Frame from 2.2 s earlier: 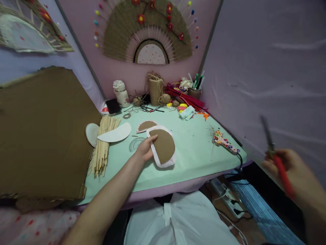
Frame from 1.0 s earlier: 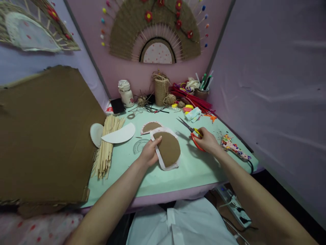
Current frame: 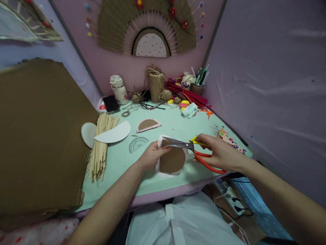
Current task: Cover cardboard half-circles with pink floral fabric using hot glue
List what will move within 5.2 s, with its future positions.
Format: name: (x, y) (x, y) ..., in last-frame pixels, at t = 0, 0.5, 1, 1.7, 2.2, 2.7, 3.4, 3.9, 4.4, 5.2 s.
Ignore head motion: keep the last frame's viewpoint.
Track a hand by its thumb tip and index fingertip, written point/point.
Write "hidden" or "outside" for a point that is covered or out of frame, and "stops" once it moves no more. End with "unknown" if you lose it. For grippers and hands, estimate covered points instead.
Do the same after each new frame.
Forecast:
red and yellow scissors: (192, 146) (193, 150) (195, 152) (196, 154) (198, 157) (202, 159) (199, 158) (208, 170) (196, 132) (189, 129)
large cardboard half-circle with fabric backing: (172, 159) (173, 162) (175, 163) (176, 163) (180, 170) (181, 171) (178, 171) (184, 180) (178, 171) (141, 147)
left hand: (172, 147)/(175, 145) (174, 150)/(176, 147) (175, 152)/(177, 150) (175, 153)/(179, 151) (182, 158)/(185, 157) (184, 160)/(186, 161) (184, 159)/(182, 163) (192, 169)/(190, 173) (175, 152)/(175, 151) (128, 140)/(128, 134)
right hand: (194, 156)/(197, 147) (194, 160)/(202, 155) (197, 162)/(207, 159) (197, 164)/(209, 160) (198, 167)/(211, 162) (201, 168)/(216, 164) (199, 167)/(211, 162) (206, 177)/(223, 178) (197, 136)/(201, 136) (203, 186)/(203, 189)

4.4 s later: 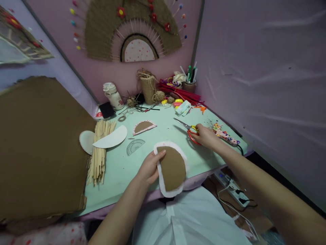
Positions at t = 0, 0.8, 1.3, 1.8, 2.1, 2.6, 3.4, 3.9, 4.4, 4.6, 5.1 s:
red and yellow scissors: (190, 129) (183, 127) stops
large cardboard half-circle with fabric backing: (172, 168) (136, 149) (144, 150) (152, 147) (156, 144) (160, 150) stops
clear plastic protractor: (134, 146) (134, 146) (134, 146) (134, 146) (134, 146) (134, 146) (134, 146) (134, 146) (135, 134) (162, 145) (163, 149)
left hand: (168, 150)/(169, 150) (124, 143)/(123, 138) (132, 146)/(130, 141) (137, 143)/(137, 139) (140, 141)/(140, 134) (148, 158)/(145, 147) (137, 149)/(133, 140) (139, 149)/(132, 136) (139, 140)/(137, 136) (157, 147)/(158, 137) (161, 166)/(165, 156)
right hand: (191, 133)/(195, 132) (196, 179)/(198, 182) (166, 133)/(163, 128) (230, 195)/(219, 182) (173, 155)/(169, 150) (179, 145)/(176, 133) (174, 154)/(167, 143) stops

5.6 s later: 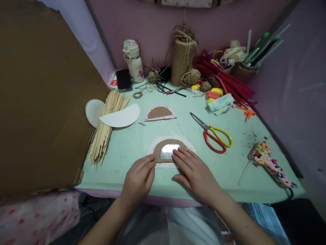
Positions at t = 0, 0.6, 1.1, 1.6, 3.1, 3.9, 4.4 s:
clear plastic protractor: (171, 152) (168, 152) (170, 152) (169, 153) (173, 158) stops
left hand: (152, 168)/(158, 163) (159, 172)/(165, 166) (176, 178)/(177, 160) (161, 162)/(164, 155) (160, 162)/(162, 160) stops
right hand: (174, 174)/(172, 156) (173, 174)/(170, 155) (176, 170)/(170, 155) (183, 162)/(175, 155) (185, 162)/(178, 158) stops

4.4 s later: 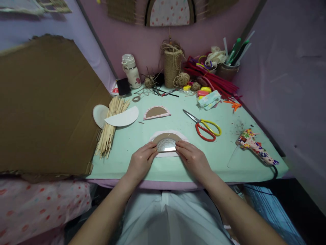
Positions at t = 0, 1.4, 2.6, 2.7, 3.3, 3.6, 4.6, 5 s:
left hand: (156, 152)/(158, 150) (154, 147)/(164, 148) (171, 161)/(173, 144) (171, 161)/(173, 145) (172, 160)/(172, 145) (173, 160)/(172, 145) stops
right hand: (178, 150)/(173, 148) (180, 155)/(173, 148) (192, 155)/(185, 150) (200, 157)/(194, 154) (200, 161)/(196, 165) (184, 159)/(179, 150) (178, 160)/(174, 150) (178, 160)/(174, 151)

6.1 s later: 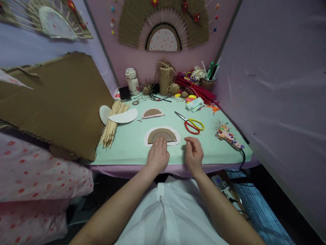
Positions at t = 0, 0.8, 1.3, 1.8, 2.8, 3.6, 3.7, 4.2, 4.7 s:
red and grey marker pen: hidden hidden hidden hidden (174, 100) (173, 147) stops
left hand: (165, 149)/(166, 138) (165, 149)/(165, 138) (161, 142)/(165, 141) (158, 137)/(163, 141) (160, 137)/(164, 140) (153, 139)/(165, 141) stops
right hand: (190, 142)/(184, 140) (173, 145)/(169, 140) (172, 145)/(169, 140) (171, 127)/(169, 128) (171, 103)/(171, 103) (166, 143)/(163, 143) (166, 144)/(163, 143) stops

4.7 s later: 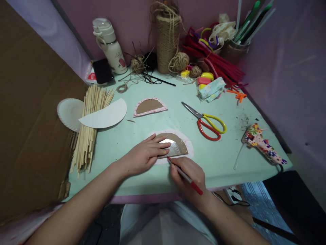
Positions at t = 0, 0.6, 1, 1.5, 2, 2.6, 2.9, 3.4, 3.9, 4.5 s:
clear plastic protractor: (172, 148) (170, 148) (167, 147) (165, 147) (165, 148) (165, 147) (165, 147) (165, 147) (165, 147) (172, 150)
red and grey marker pen: (186, 177) (191, 175) (186, 163) (182, 167) (182, 121) (176, 122) (175, 122) (175, 121) (175, 121) (180, 119)
left hand: (156, 154)/(171, 153) (158, 155)/(170, 153) (161, 156)/(170, 152) (167, 164)/(170, 152) (163, 166)/(167, 152) (164, 166)/(168, 152) (164, 166)/(168, 152) (164, 167)/(168, 152) (163, 167)/(168, 151) (154, 160)/(168, 142)
right hand: (174, 166)/(168, 163) (178, 165)/(172, 165) (180, 154)/(174, 146) (179, 156)/(173, 147) (168, 123)/(169, 132) (165, 124)/(169, 132) (165, 124)/(170, 132) (165, 125)/(170, 133) (165, 125)/(170, 132) (169, 118)/(174, 128)

